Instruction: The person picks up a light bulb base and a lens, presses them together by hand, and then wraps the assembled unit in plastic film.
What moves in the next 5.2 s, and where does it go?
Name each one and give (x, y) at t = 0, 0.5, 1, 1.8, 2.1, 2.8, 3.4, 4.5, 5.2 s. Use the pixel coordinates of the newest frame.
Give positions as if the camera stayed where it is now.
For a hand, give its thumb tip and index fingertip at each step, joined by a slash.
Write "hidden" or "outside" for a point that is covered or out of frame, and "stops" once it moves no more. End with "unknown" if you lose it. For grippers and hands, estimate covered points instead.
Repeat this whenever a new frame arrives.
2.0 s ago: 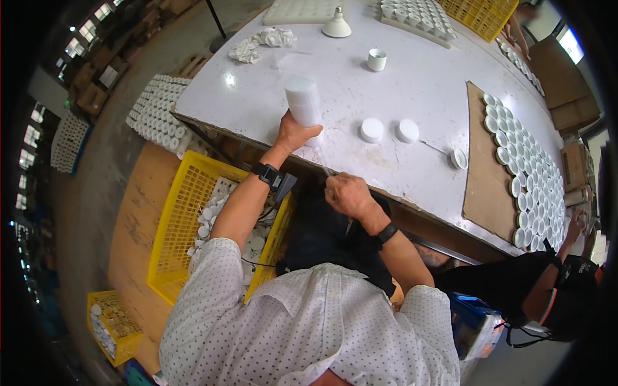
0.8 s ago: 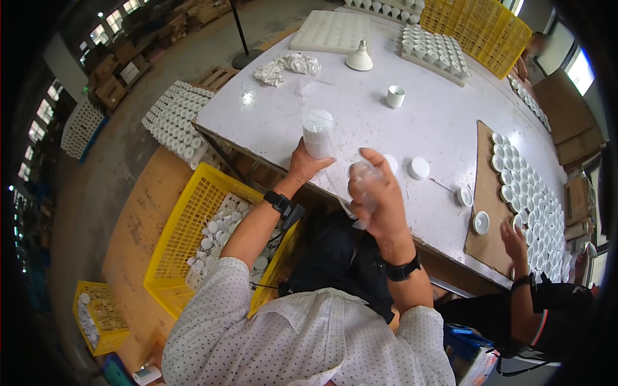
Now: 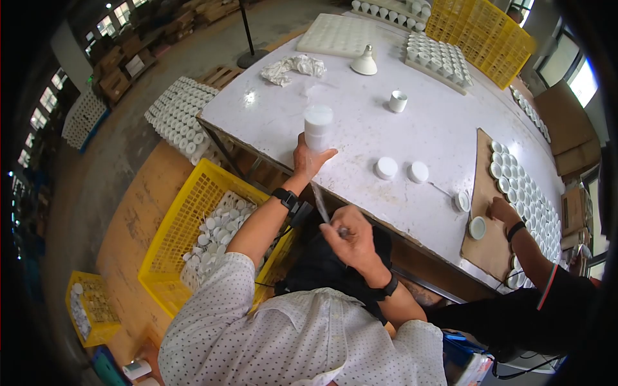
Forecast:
long clear plastic film: (322, 206) (343, 205) (365, 197) (403, 214) (364, 185) (335, 211) (324, 206) (311, 166) (317, 174)
left hand: (334, 151)/(309, 134) (310, 162)/(308, 133) (329, 149)/(315, 133) (327, 154)/(313, 132) (328, 150)/(311, 130) (330, 149)/(307, 131) (304, 164)/(296, 148) (321, 142)/(308, 107) (317, 159)/(306, 138)
right hand: (327, 227)/(338, 228) (351, 208)/(359, 200) (372, 200)/(373, 198) (422, 175)/(419, 167) (373, 205)/(372, 200) (339, 222)/(351, 211) (346, 224)/(353, 213) (319, 165)/(323, 164) (327, 170)/(327, 169)

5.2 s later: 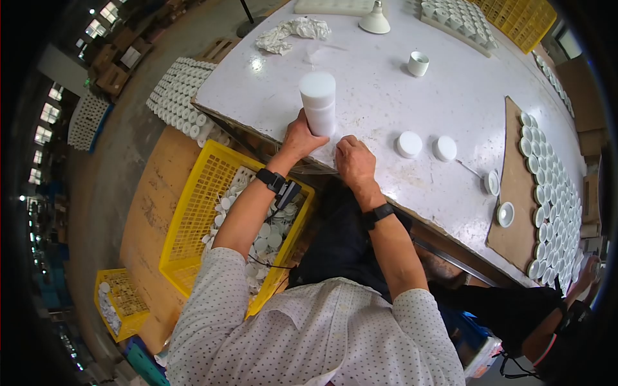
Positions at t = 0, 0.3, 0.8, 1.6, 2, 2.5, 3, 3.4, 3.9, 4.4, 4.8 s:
tall stack of white lens discs: (319, 103) (320, 97) (319, 79) (343, 58) (341, 62) stops
long clear plastic film: (328, 154) (328, 154) (342, 162) (347, 161) (329, 162) (320, 172) (333, 232) (357, 239) (366, 251) (321, 254) (335, 267)
clear plastic film scrap: (322, 54) (322, 54) (322, 54) (322, 54) (322, 54) (284, 101) (334, 215) (348, 205) hidden hidden hidden
left hand: (327, 136)/(312, 112) (329, 131)/(315, 111) (329, 110)/(313, 92) (343, 89)/(332, 72) (314, 73)/(312, 63) (277, 132)/(275, 127) (341, 233)/(329, 205) (346, 209)/(347, 201) (371, 260)/(363, 244) (284, 221)/(293, 216) (339, 277)/(333, 262)
right hand: (339, 149)/(340, 148) (340, 152)/(341, 151) (347, 163)/(352, 159) (359, 177)/(355, 171) (357, 178)/(354, 173) (354, 170)/(351, 162) (327, 200)/(332, 174) (374, 247)/(396, 202) (371, 239)/(372, 245) (350, 270)/(348, 267) (339, 250)/(337, 251)

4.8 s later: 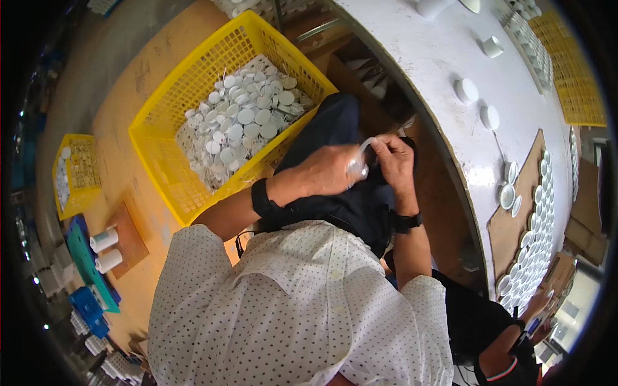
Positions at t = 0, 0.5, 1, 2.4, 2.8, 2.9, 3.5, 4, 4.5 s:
long clear plastic film: (359, 161) (338, 154) (325, 161) (349, 160) (372, 158) (369, 147) (369, 156) hidden hidden
left hand: (360, 174)/(358, 154) (337, 123)/(339, 143) (324, 134)/(331, 130) (347, 160)/(354, 147) (377, 154)/(372, 147) (373, 131)/(369, 134) (372, 134)/(370, 150) (343, 139)/(345, 139) (349, 143)/(351, 148)
right hand: (374, 142)/(369, 144) (341, 157)/(342, 153) (329, 175)/(330, 174) (357, 156)/(343, 155) (374, 154)/(363, 151) (376, 157)/(376, 148) (359, 153)/(363, 139) (388, 123)/(389, 116) (426, 164)/(428, 158)

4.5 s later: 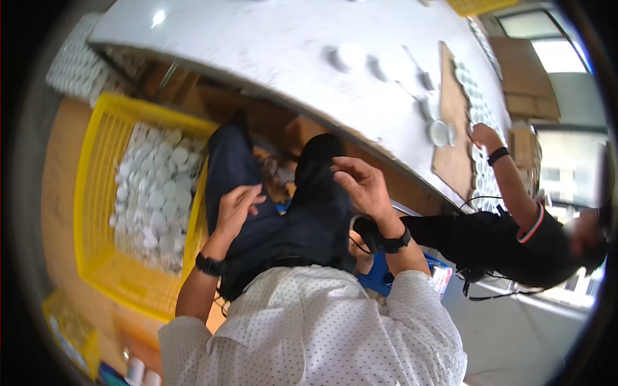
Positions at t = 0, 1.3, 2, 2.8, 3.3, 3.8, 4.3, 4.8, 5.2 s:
round white lamp base with wire: (438, 133) (441, 142) (334, 234) (276, 202) (285, 201) (290, 202) (287, 202) (293, 204) (299, 195)
thin white lens disc: hidden hidden hidden hidden hidden (385, 78) (380, 80) (393, 89) (392, 107)
left hand: (256, 189)/(260, 189) (285, 200)/(285, 197) (325, 250)/(328, 188) (289, 222)/(273, 189) (295, 223)/(278, 182) (297, 224)/(284, 186) (296, 223)/(281, 185) (299, 225)/(286, 187) (306, 216)/(294, 176)
right hand: (341, 170)/(340, 159) (435, 152)/(452, 127) (345, 245)/(329, 220) (374, 82)/(383, 55) (381, 79)/(391, 80) (395, 76)/(392, 81) (395, 82)/(391, 80) (403, 92)/(400, 87) (400, 114)/(398, 105)

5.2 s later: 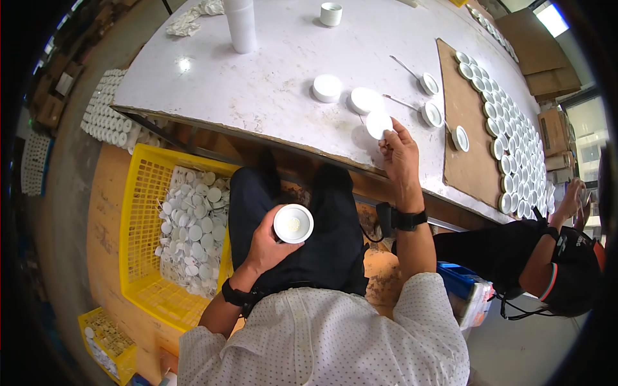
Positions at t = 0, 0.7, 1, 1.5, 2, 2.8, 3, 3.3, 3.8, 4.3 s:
round white lamp base with wire: (293, 224) (302, 207) (301, 209) (301, 213) (239, 204) hidden hidden hidden hidden hidden
thin white lens disc: (379, 124) (310, 207) (303, 206) (301, 213) (239, 203) hidden hidden hidden hidden hidden
round white lamp base with wire: hidden hidden (446, 165) (446, 165) (446, 165) (372, 179) (298, 218) (285, 221) (285, 225) (299, 203)
thin white lens disc: hidden hidden hidden hidden hidden hidden hidden hidden (382, 106) (362, 149)
left hand: (302, 242)/(288, 207) (310, 229)/(297, 191) (305, 219)/(295, 190) (298, 213)/(295, 195) (240, 201)/(231, 191) (239, 215)/(235, 193) (305, 238)/(304, 191) (295, 243)/(288, 204) (293, 243)/(285, 210) (305, 224)/(298, 189)
right hand: (386, 130)/(386, 121) (328, 217)/(317, 207) (321, 222)/(308, 211) (316, 228)/(305, 218) (396, 188)/(409, 172) (367, 200)/(394, 163) (310, 238)/(300, 197) (362, 136)/(375, 117) (387, 105)/(387, 112) (368, 158)/(362, 154)

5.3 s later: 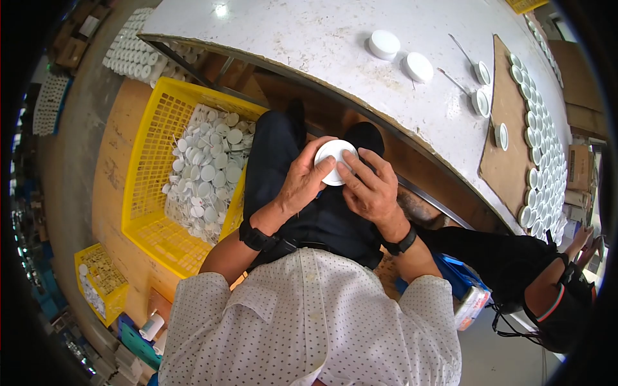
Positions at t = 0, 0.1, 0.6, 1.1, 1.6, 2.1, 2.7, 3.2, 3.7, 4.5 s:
round white lamp base with wire: (336, 162) (337, 163) (341, 166) (337, 164) (336, 166) (334, 167) (331, 166) (264, 133) hidden hidden
thin white lens disc: (336, 161) (337, 162) (340, 165) (337, 163) (336, 165) (333, 166) (330, 165) (264, 132) hidden hidden
short stack of white lens discs: (418, 67) (418, 67) (418, 67) (418, 67) (418, 67) (418, 67) (418, 67) (418, 67) (417, 68) (396, 39)
left hand: (332, 159)/(335, 143) (332, 158)/(336, 143) (341, 161)/(343, 146) (336, 157)/(339, 141) (331, 156)/(338, 146) (332, 162)/(335, 146) (334, 166)/(330, 145) (263, 138)/(252, 117) (225, 169)/(222, 159) (241, 163)/(243, 156)
right hand: (351, 183)/(341, 164) (351, 183)/(342, 165) (356, 185)/(347, 171) (348, 160)/(351, 155) (349, 162)/(350, 156) (345, 160)/(346, 158) (339, 162)/(342, 161) (396, 104)/(416, 87) (411, 70)/(423, 60) (390, 30)/(402, 37)

